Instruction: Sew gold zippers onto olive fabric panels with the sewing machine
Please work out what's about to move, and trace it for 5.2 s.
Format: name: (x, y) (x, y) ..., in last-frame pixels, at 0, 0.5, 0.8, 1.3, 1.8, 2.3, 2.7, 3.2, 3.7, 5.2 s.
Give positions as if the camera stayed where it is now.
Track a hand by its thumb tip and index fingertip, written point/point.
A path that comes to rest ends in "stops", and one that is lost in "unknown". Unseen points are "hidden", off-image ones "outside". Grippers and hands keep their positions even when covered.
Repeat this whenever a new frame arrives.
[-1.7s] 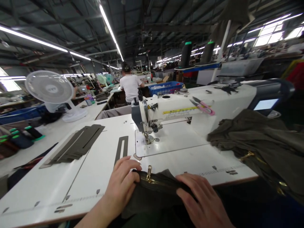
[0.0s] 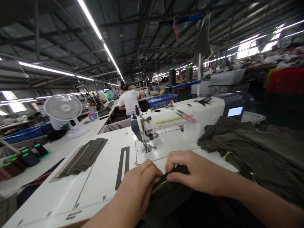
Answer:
olive fabric panel with gold zipper: (170, 198) (185, 187) (179, 183) (173, 171) (173, 168) (172, 167) (171, 168) (170, 168) (171, 167) (174, 158)
slotted olive fabric strip: (123, 165) (123, 165) (123, 165) (123, 165) (123, 165) (123, 165) (123, 165) (131, 180) (135, 179) (151, 170)
right hand: (168, 176)/(170, 179) (167, 142)/(170, 150) (152, 152)/(155, 154) (161, 145)/(166, 145) (175, 150)/(178, 148) (156, 162)/(151, 153) (157, 162)/(153, 153) (156, 164)/(151, 155) (157, 163)/(152, 155) (153, 158)/(150, 149)

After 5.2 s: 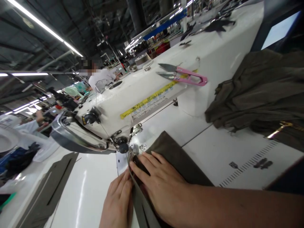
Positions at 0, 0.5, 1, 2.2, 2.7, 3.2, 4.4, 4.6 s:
olive fabric panel with gold zipper: (175, 166) (175, 166) (174, 177) (163, 159) (165, 167) (165, 165) (158, 165) (158, 167)
slotted olive fabric strip: (142, 203) (141, 196) (148, 204) (147, 187) (146, 188) (145, 183) (136, 175) (136, 176)
left hand: (130, 193)/(138, 176) (131, 192)/(138, 176) (132, 194)/(140, 178) (133, 175)/(137, 164) (132, 175)/(137, 165) (130, 173)/(137, 165) (133, 197)/(140, 187) (137, 194)/(142, 188)
right hand: (138, 185)/(130, 164) (142, 192)/(137, 164) (151, 190)/(134, 176) (148, 174)/(134, 162) (146, 175)/(133, 162) (143, 172)/(133, 158) (153, 212)/(148, 215) (152, 212)/(142, 210)

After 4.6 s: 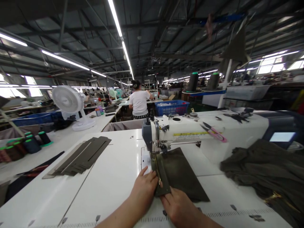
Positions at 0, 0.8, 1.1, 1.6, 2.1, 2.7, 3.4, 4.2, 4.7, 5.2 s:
olive fabric panel with gold zipper: (179, 174) (176, 162) (174, 159) (174, 158) (175, 156) (176, 155) (177, 157) (174, 158) stops
slotted olive fabric strip: (159, 172) (158, 162) (159, 159) (156, 159) (157, 158) (158, 157) (159, 158) (156, 159) (159, 163) (159, 160)
left hand: (158, 182)/(162, 181) (155, 167)/(158, 166) (152, 165)/(157, 165) (152, 168)/(157, 167) (159, 177)/(162, 173) (157, 170)/(161, 172) (158, 173)/(159, 175) (157, 174)/(158, 176) (154, 176)/(157, 170) (156, 171)/(157, 169)
right hand: (165, 199)/(158, 195) (160, 179)/(157, 179) (159, 172)/(156, 173) (160, 165)/(157, 167) (159, 160)/(158, 163) (161, 158)/(161, 159) (163, 156)/(163, 157) unknown

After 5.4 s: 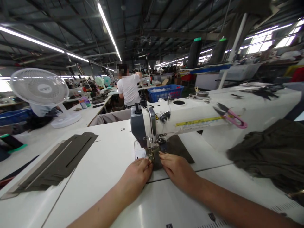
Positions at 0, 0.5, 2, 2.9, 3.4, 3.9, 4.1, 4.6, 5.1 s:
olive fabric panel with gold zipper: (174, 149) (173, 146) (187, 175) (179, 173) (180, 166) (183, 179) (185, 177) (183, 175) (184, 173)
slotted olive fabric strip: (155, 155) (155, 152) (171, 154) (177, 170) (174, 155) (173, 157) (175, 152) (175, 150) (177, 150)
left hand: (152, 168)/(155, 168) (150, 160)/(151, 162) (170, 191)/(177, 188) (171, 201)/(177, 195) (214, 211)/(208, 178) (149, 166)/(152, 163) (146, 160)/(151, 159) (148, 164)/(151, 163) (150, 162)/(152, 162)
right hand: (164, 164)/(156, 166) (161, 155)/(159, 162) (183, 218)/(180, 222) unknown

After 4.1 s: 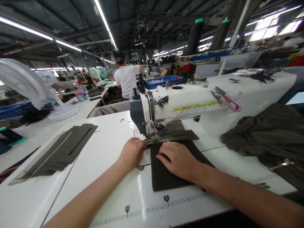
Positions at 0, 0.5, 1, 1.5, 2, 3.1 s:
olive fabric panel with gold zipper: (181, 158) (179, 157) (180, 155) (176, 153) (177, 154) (168, 165)
slotted olive fabric strip: (172, 137) (172, 135) (174, 135) (172, 134) (172, 133) (162, 162)
left hand: (145, 146)/(149, 145) (147, 149)/(150, 148) (149, 147)/(150, 148) (147, 146)/(149, 147) (147, 145)/(148, 146) (147, 158)/(149, 158)
right hand: (159, 150)/(161, 150) (154, 150)/(152, 144) (155, 150)/(152, 142) (155, 148)/(153, 143) (154, 148)/(152, 143) (170, 195)/(164, 169)

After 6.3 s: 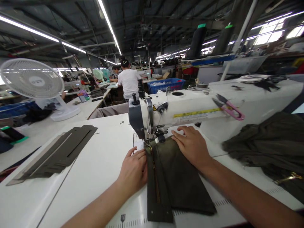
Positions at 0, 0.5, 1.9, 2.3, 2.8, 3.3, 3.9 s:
olive fabric panel with gold zipper: (179, 176) (178, 172) (176, 170) (174, 164) (175, 165) (174, 160) (171, 152)
slotted olive fabric strip: (156, 179) (158, 180) (158, 180) (156, 173) (156, 169) (157, 165) (154, 155)
left hand: (146, 165)/(150, 166) (147, 164)/(152, 161) (145, 160)/(153, 156) (144, 159)/(153, 154) (145, 169)/(153, 164) (146, 165)/(153, 160) (145, 158)/(151, 157)
right hand: (174, 137)/(172, 133) (155, 164)/(153, 160) (156, 166)/(150, 150) (160, 183)/(152, 164) (161, 193)/(152, 184) (163, 185)/(150, 178) (156, 176)/(151, 169)

